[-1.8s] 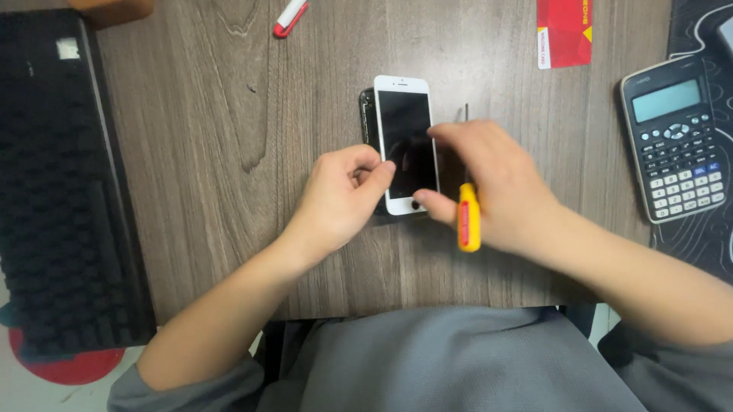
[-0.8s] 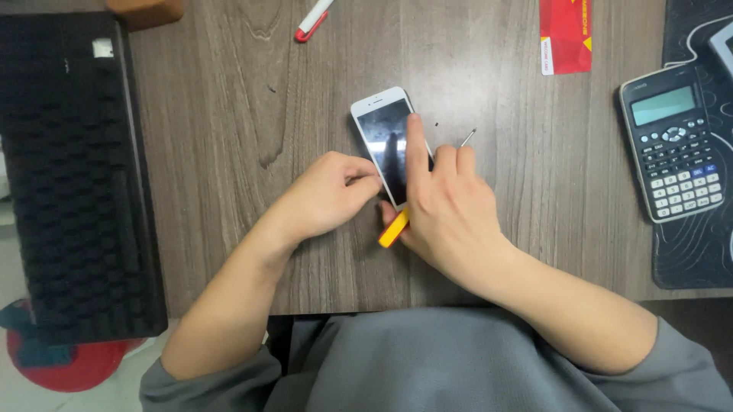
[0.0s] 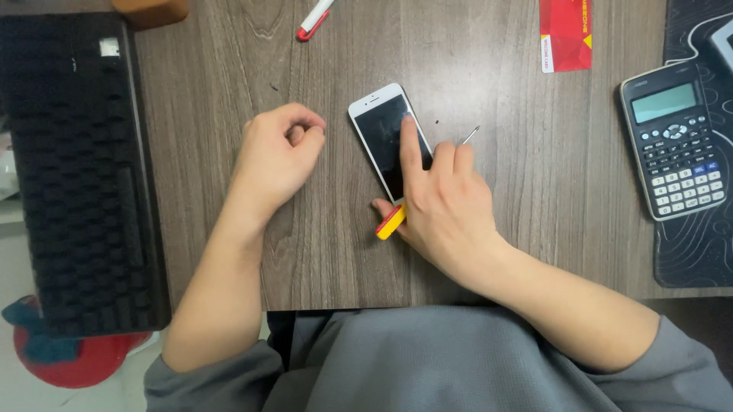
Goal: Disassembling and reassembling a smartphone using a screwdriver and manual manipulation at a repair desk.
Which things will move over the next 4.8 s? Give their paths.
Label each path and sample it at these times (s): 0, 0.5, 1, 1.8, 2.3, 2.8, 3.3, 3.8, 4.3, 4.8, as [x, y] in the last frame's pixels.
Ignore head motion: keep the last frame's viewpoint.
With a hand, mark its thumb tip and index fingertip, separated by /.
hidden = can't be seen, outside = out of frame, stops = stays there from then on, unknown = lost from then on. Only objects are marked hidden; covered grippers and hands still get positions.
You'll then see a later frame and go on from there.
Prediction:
white-front smartphone: [389, 144] [392, 151] [410, 144] [392, 162] [394, 168] [393, 168] [371, 158] [382, 187] [401, 167] [401, 175]
yellow and red screwdriver: [400, 212] [408, 213] [443, 200] [455, 213] [458, 220] [454, 219] [482, 208] [538, 172] [537, 196] [535, 206]
left hand: [312, 134]/[326, 135] [357, 138]/[355, 113] [381, 169]/[386, 99] [382, 213]/[388, 111] [381, 224]/[387, 119] [390, 223]/[393, 125] [362, 203]/[375, 115] [377, 257]/[389, 143] [383, 178]/[384, 148] [386, 191]/[389, 170]
right hand: [381, 204]/[411, 119] [401, 203]/[425, 119] [406, 199]/[449, 113] [411, 222]/[424, 146] [412, 230]/[431, 149] [408, 227]/[427, 149] [441, 208]/[440, 133] [478, 167]/[444, 177] [485, 155]/[459, 148] [484, 166]/[463, 158]

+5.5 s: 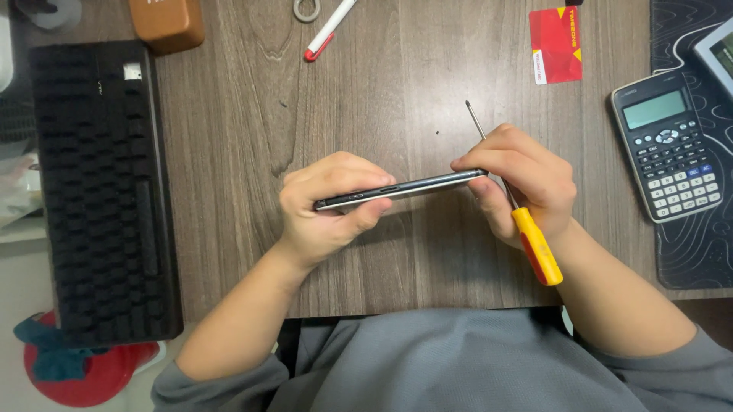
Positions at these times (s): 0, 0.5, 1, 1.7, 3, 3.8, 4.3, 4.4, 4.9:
white-front smartphone: [399, 189] [399, 193] [399, 195] [400, 191] [413, 200] [411, 212] [409, 214] [409, 214] [408, 187]
yellow and red screwdriver: [520, 213] [520, 215] [519, 216] [524, 211] [510, 211] [516, 195] [520, 197] [522, 199] [531, 240]
left hand: [396, 198]/[389, 183] [396, 199]/[391, 190] [393, 194]/[390, 190] [381, 183]/[381, 173] [402, 174]/[412, 182] [415, 188]/[414, 205] [419, 189]/[419, 206] [417, 190]/[418, 207] [340, 163]/[400, 145]
right hand: [472, 176]/[456, 168] [470, 184]/[455, 173] [470, 185]/[455, 175] [476, 183]/[453, 178] [458, 183]/[443, 184] [456, 164]/[442, 164] [456, 171]/[444, 170] [456, 174]/[445, 173] [474, 203]/[475, 178]

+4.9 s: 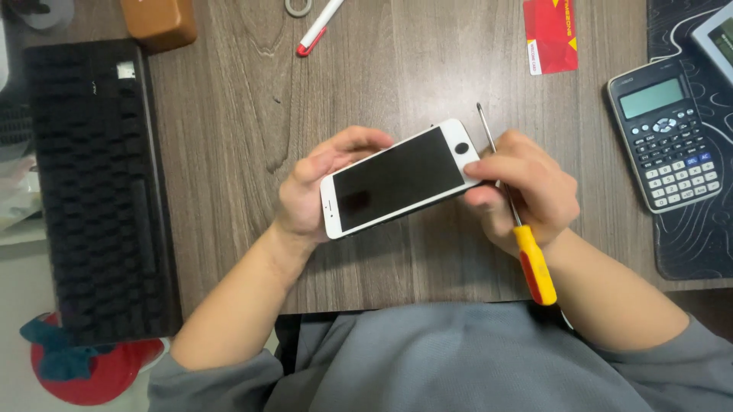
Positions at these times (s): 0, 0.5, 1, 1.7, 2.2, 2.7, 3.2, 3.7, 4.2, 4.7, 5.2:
white-front smartphone: [400, 179] [366, 155] [337, 166] [348, 175] [429, 102] [432, 114] [433, 117] stops
yellow and red screwdriver: [522, 230] [497, 234] [530, 190] [450, 213] [493, 178] [471, 180] stops
left hand: [330, 155]/[392, 137] [367, 203]/[338, 96] [272, 154]/[365, 110] [288, 118]/[375, 128] [365, 32]/[468, 58] [398, 38]/[469, 89] [402, 41]/[472, 96] [404, 43]/[472, 98] [403, 44]/[474, 98] [404, 47]/[467, 94] [405, 48]/[467, 95]
right hand: [465, 194]/[467, 169] [443, 198]/[448, 170] [476, 148]/[483, 113] [404, 210]/[418, 150] [446, 177]/[501, 92] [430, 185]/[477, 89] stops

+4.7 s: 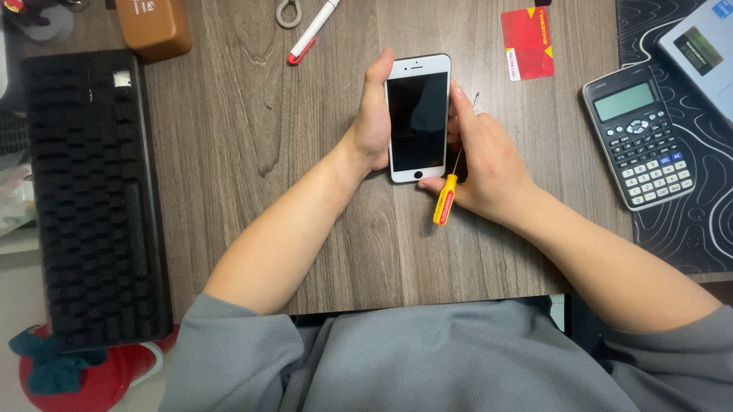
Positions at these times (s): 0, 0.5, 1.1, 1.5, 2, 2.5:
yellow and red screwdriver: [452, 179] [452, 179] [452, 178] [452, 179] [451, 179] [509, 133]
right hand: [416, 184]/[460, 91] [417, 184]/[460, 92] [416, 184]/[460, 92] [417, 184]/[460, 93] [416, 184]/[460, 93] [492, 132]/[487, 105]

